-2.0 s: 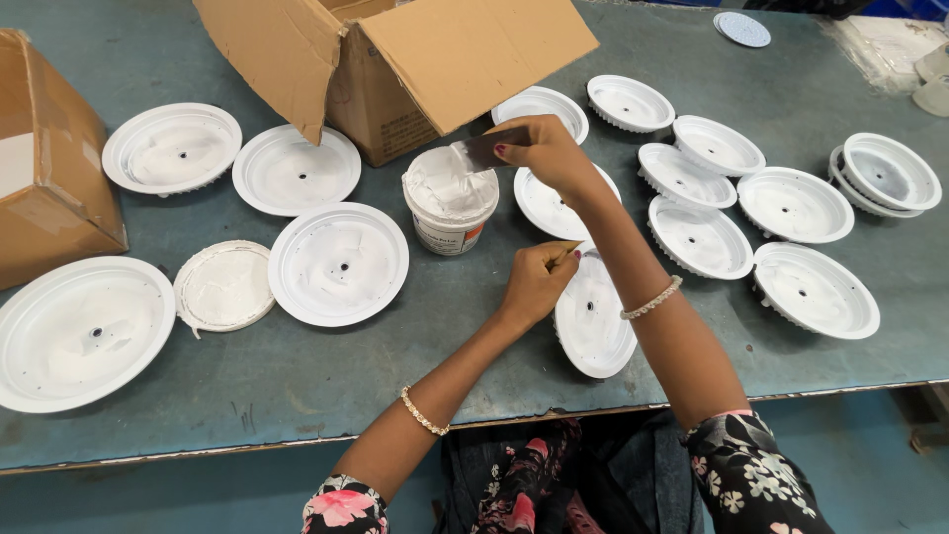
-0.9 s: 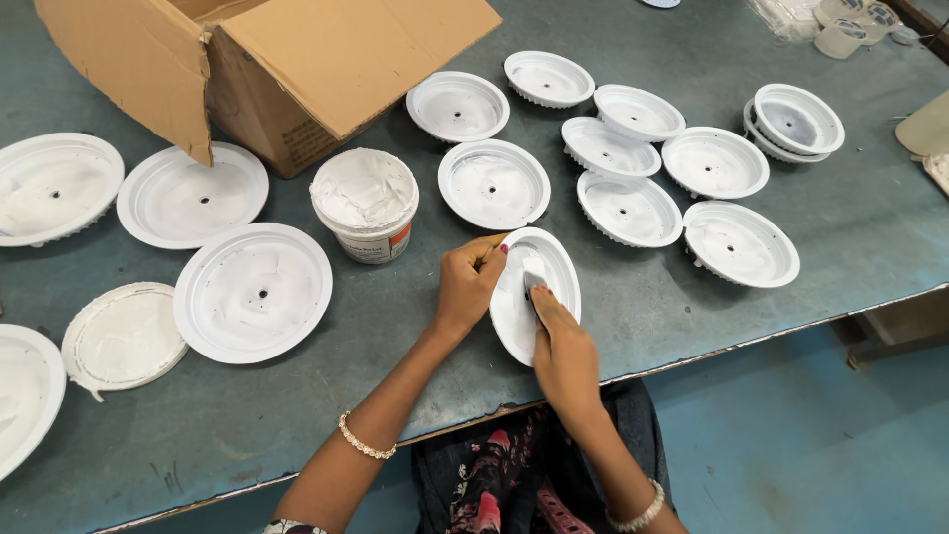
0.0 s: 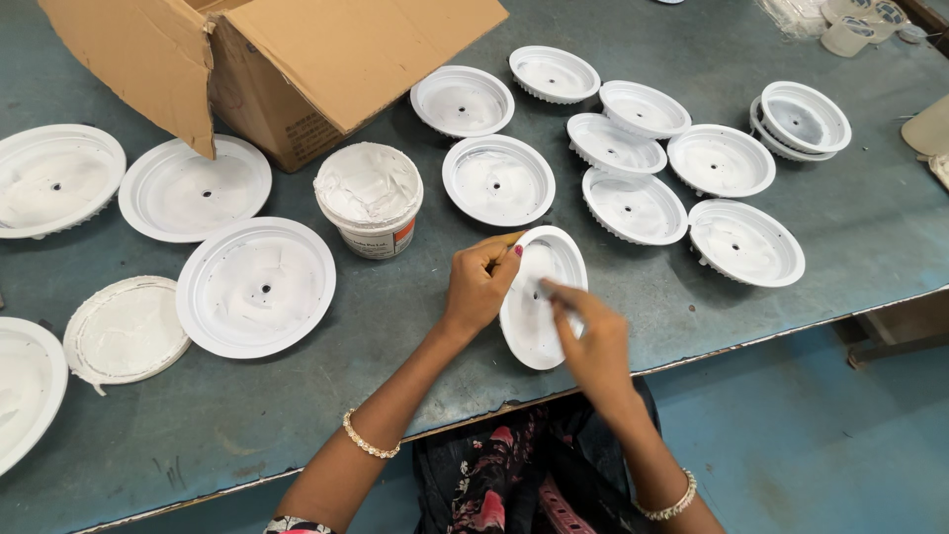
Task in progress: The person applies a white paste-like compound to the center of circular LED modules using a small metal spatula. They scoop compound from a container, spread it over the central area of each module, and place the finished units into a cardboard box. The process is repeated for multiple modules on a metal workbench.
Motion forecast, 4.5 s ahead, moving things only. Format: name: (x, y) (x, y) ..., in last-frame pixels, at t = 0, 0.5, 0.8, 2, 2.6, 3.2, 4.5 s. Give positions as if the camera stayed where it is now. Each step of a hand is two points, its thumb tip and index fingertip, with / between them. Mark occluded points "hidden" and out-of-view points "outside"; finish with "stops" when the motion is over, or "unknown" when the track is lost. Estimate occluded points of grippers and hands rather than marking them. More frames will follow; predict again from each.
small metal spatula: (564, 301) (535, 305) (569, 317) (536, 330) (547, 339) (561, 348) (622, 324)
left hand: (515, 251)/(497, 275) (515, 250)/(507, 267) (517, 251)/(506, 269) (514, 250)/(514, 254) (513, 251)/(502, 266) (515, 250)/(494, 274) (506, 248)/(513, 240)
right hand: (557, 306)/(550, 279) (544, 318)/(519, 279) (581, 324)/(561, 297) (555, 350)/(527, 314) (552, 350)/(536, 320) (567, 358)/(552, 327) (618, 325)/(610, 305)

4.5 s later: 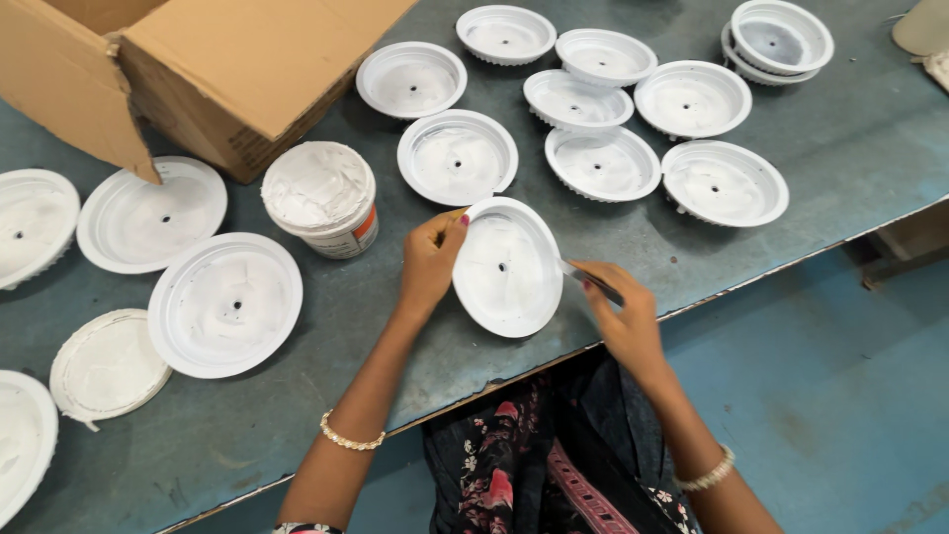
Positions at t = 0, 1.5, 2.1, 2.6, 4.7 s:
small metal spatula: (590, 282) (658, 234) (831, 207) (917, 132) hidden
white round lamp housing: (507, 267) (515, 264) (529, 253) stops
stack of round LED boards: hidden outside outside outside (383, 334)
left hand: (464, 222)/(472, 212) (470, 229)/(452, 242) (626, 38)/(609, 32) outside (375, 349)/(358, 334)
right hand: (586, 284)/(576, 265) (664, 233)/(656, 228) (838, 214)/(835, 215) (930, 128)/(922, 128) unknown

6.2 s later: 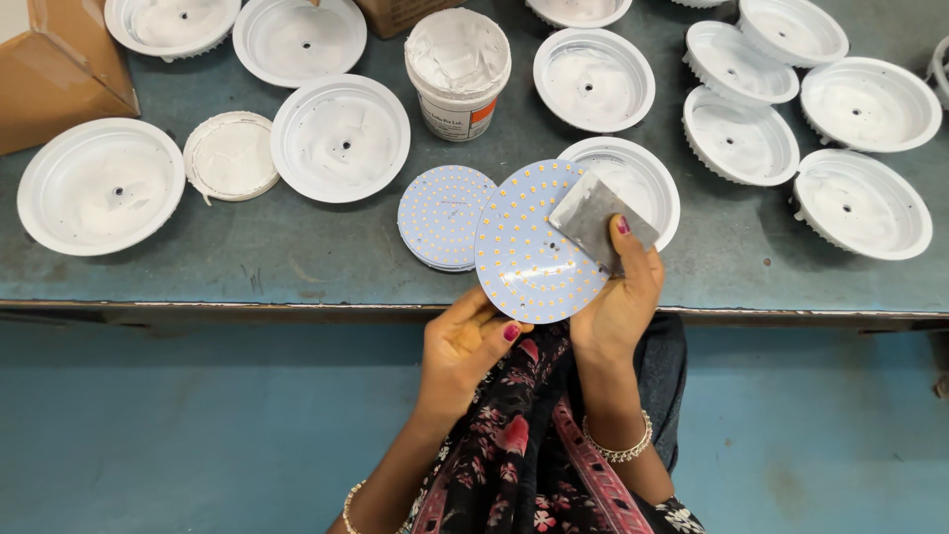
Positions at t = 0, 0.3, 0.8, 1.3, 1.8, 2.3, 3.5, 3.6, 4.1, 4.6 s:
small metal spatula: (602, 223) (620, 228) (620, 251) (643, 298) (609, 340) (606, 340) (609, 201) (604, 199) (612, 195) (637, 202)
single round LED board: (544, 242) (558, 246) (562, 253) (501, 249) (498, 247) (501, 246) (537, 262) (537, 260) (554, 251) (569, 256)
left hand: (513, 324)/(518, 284) (523, 329)/(528, 309) (520, 305)/(527, 293) (477, 270)/(486, 270) (481, 284)/(476, 256) (487, 287)/(476, 254) (500, 266)/(513, 271) (500, 268)/(514, 272) (553, 370)/(540, 324) (568, 357)/(559, 332)
right hand: (625, 227)/(616, 203) (646, 232)/(636, 212) (639, 257)/(627, 231) (654, 296)/(635, 285) (608, 336)/(609, 330) (602, 331)/(594, 325) (634, 211)/(601, 182) (626, 205)/(589, 170) (634, 200)/(605, 168) (661, 213)/(631, 184)

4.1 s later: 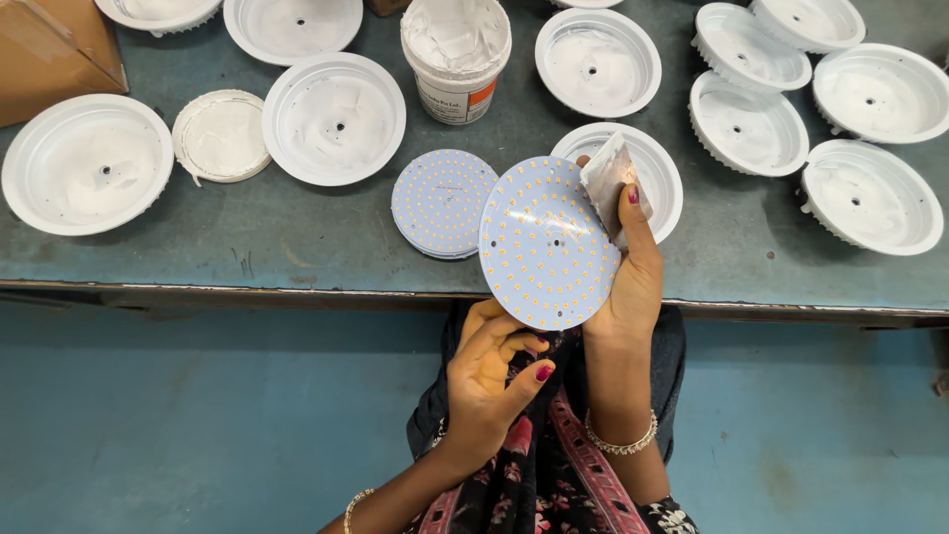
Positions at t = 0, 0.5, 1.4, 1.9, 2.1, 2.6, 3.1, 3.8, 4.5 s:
small metal spatula: (612, 185) (638, 194) (568, 199) (412, 110) outside (452, 13) outside (470, 64) (468, 141)
single round LED board: (552, 243) (567, 248) (505, 244) (380, 189) (332, 187) (294, 197) (342, 172) (436, 130) (415, 138)
left hand: (548, 365)/(536, 318) (564, 352)/(555, 326) (462, 261)/(423, 199) (315, 189)/(376, 131) (239, 190)/(331, 122) (181, 206)/(285, 131) (241, 172)/(336, 110) (361, 128)/(426, 83) (339, 132)/(413, 87)
right hand: (635, 191)/(606, 158) (663, 205)/(632, 175) (594, 204)/(579, 183) (445, 107)/(425, 87) outside (466, 26)/(457, 26) outside (488, 94)/(469, 53) (513, 153)/(473, 113)

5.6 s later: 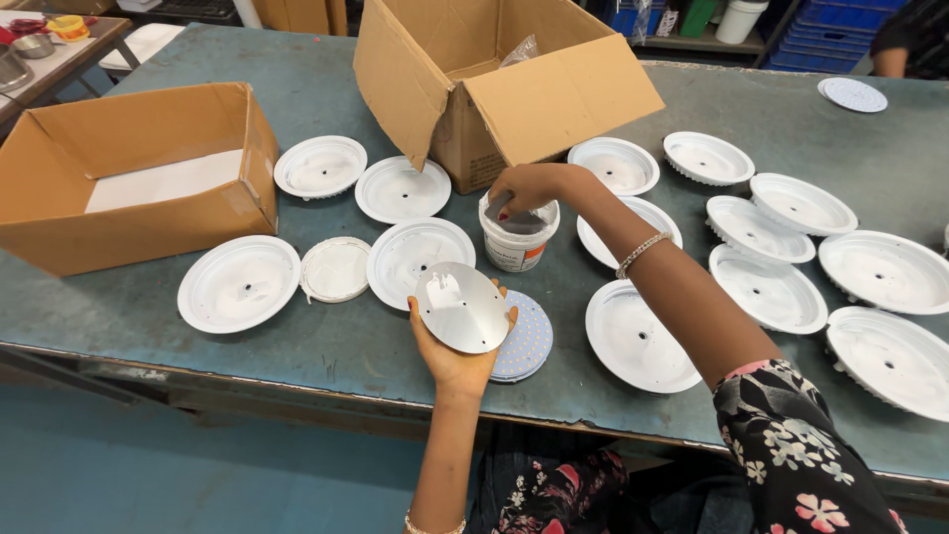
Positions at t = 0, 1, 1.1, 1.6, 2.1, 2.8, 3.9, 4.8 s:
small metal spatula: (506, 208) (524, 208) (527, 224) (524, 321) (582, 303) (593, 302) (597, 374) (614, 359)
single round LED board: (463, 307) (484, 285) (490, 285) (508, 306) (544, 325) (562, 334) (568, 340) (575, 336)
left hand: (408, 301)/(459, 272) (429, 282)/(476, 252) (435, 284)/(482, 251) (460, 304)/(509, 269) (531, 327)/(538, 280) (554, 338)/(553, 286) (517, 306)/(579, 303) (550, 332)/(565, 298)
right hand: (505, 218)/(492, 205) (532, 205)/(538, 192) (536, 227)/(535, 212) (551, 341)/(531, 306) (570, 314)/(565, 306) (585, 307)/(584, 306) (623, 382)/(603, 360) (612, 367)/(607, 346)

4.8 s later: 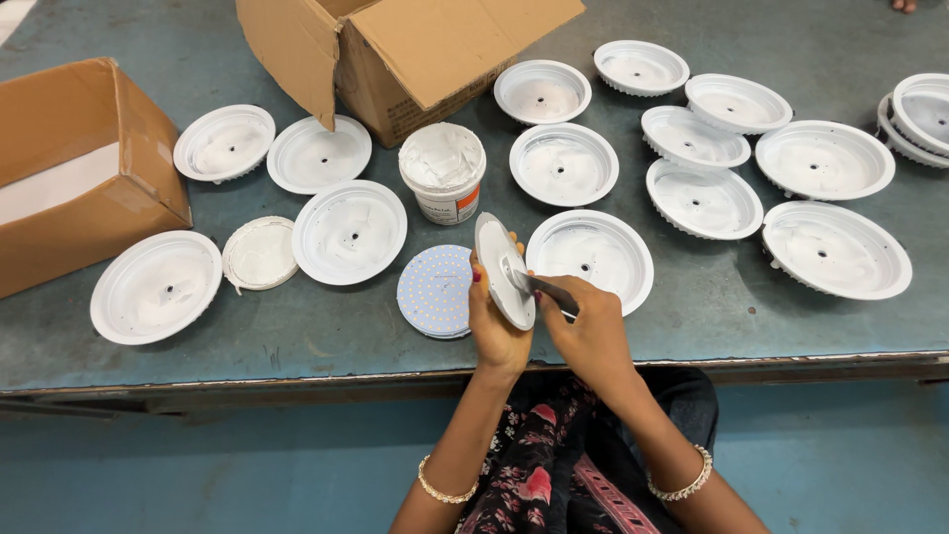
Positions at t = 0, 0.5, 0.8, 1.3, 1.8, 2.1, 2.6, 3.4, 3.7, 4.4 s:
small metal spatula: (543, 288) (565, 280) (539, 287) (543, 250) (556, 258) (522, 306) (563, 329) (920, 345) outside outside
white round lamp housing: (589, 266) (589, 266) (589, 266) (589, 266) (589, 266) (589, 266) (589, 266) (589, 266) (596, 261) (834, 60)
single round LED board: (504, 271) (509, 268) (506, 279) (518, 285) (520, 288) (516, 288) (519, 287) (588, 263) (591, 263) (821, 62)
left hand: (473, 271)/(493, 235) (481, 284)/(491, 232) (455, 272)/(507, 241) (463, 274)/(515, 247) (468, 276)/(522, 251) (466, 271)/(525, 253) (460, 265)/(525, 241) (623, 283)/(601, 226) (551, 266)/(525, 246) (789, 49)/(775, 61)
right hand: (541, 296)/(535, 276) (549, 290)/(546, 272) (550, 298)/(530, 271) (553, 265)/(541, 240) (554, 269)/(545, 247) (542, 328)/(513, 291) (586, 340)/(554, 311) (906, 346)/(926, 328) outside outside

